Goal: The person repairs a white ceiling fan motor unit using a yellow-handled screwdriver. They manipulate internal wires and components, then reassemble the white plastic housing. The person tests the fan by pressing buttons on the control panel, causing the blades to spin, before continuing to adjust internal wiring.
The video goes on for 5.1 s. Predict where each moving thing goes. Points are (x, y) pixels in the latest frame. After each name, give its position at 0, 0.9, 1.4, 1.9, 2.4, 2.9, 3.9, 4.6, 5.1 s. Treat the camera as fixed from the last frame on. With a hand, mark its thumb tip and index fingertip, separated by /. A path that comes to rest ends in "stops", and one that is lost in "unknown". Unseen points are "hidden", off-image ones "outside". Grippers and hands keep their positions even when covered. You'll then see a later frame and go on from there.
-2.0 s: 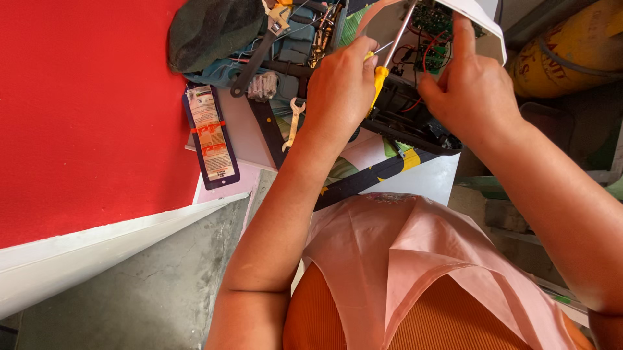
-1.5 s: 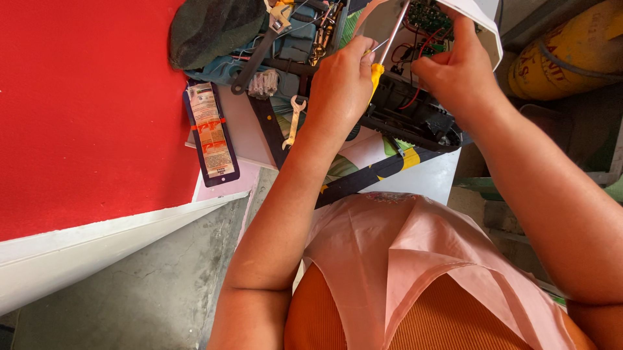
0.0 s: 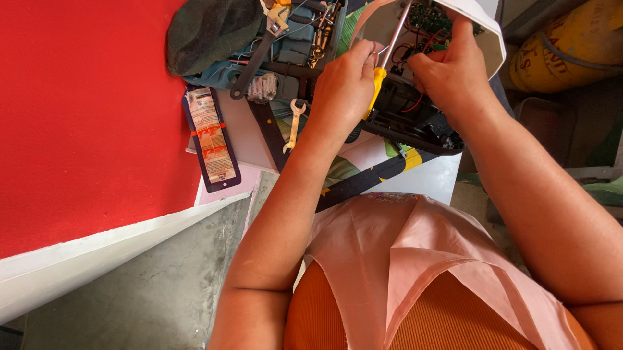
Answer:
small yellow-handled screwdriver: (373, 55) (360, 53) (399, 7) hidden hidden hidden (428, 11) (415, 1) (419, 6)
left hand: (373, 53)/(377, 49) (367, 46)/(366, 37) outside (433, 17)/(437, 7) (445, 8)/(442, 1) unknown

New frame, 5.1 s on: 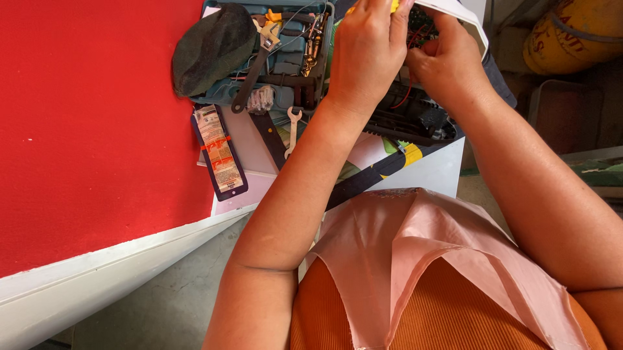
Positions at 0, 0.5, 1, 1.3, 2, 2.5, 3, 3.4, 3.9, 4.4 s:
small yellow-handled screwdriver: (394, 6) (393, 15) (392, 25) (375, 18) (361, 27) (352, 33) (303, 30) (312, 33) (387, 19) hidden
left hand: (408, 1)/outside (412, 29)/(412, 10) (405, 19)/(401, 4) (396, 8)/outside (400, 25)/(402, 15) (367, 26)/(365, 25) (318, 19)/(326, 23) (328, 21)/(338, 28) (404, 12)/(395, 15) (428, 11)/(422, 10)
right hand: (412, 54)/(420, 6) (416, 56)/(428, 2) (427, 70)/(446, 8) (423, 66)/(436, 10) (422, 60)/(440, 8) (419, 55)/(427, 17) (412, 53)/(417, 10) (415, 54)/(416, 14) (429, 52)/outside (425, 54)/(432, 4)

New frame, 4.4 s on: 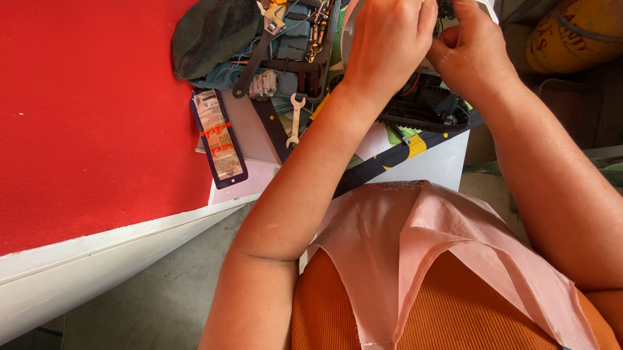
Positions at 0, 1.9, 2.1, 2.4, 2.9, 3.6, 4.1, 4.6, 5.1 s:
small yellow-handled screwdriver: hidden hidden hidden (335, 73) (339, 75) (317, 68) (379, 53) (408, 17) (409, 4)
right hand: (430, 46)/outside (413, 44)/outside (447, 25)/outside (473, 3)/outside (472, 5)/outside (448, 12)/outside outside outside outside

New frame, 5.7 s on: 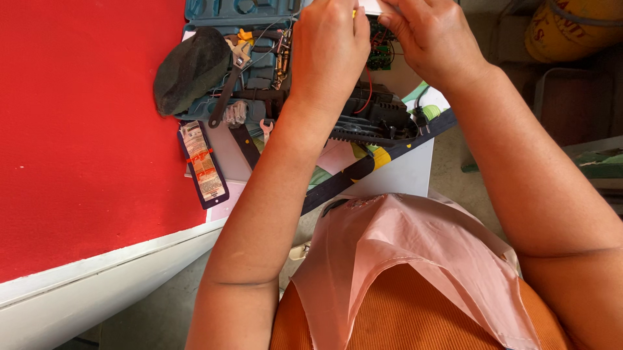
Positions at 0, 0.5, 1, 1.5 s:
small yellow-handled screwdriver: (354, 14) (346, 48) (245, 148) (227, 213)
left hand: (362, 7)/(354, 7) (358, 36)/(350, 28) (257, 137)/(259, 135) (239, 199)/(241, 199)
right hand: (391, 18)/(389, 1) (396, 21)/(397, 3) (416, 27)/(413, 4) (298, 121)/(311, 124)

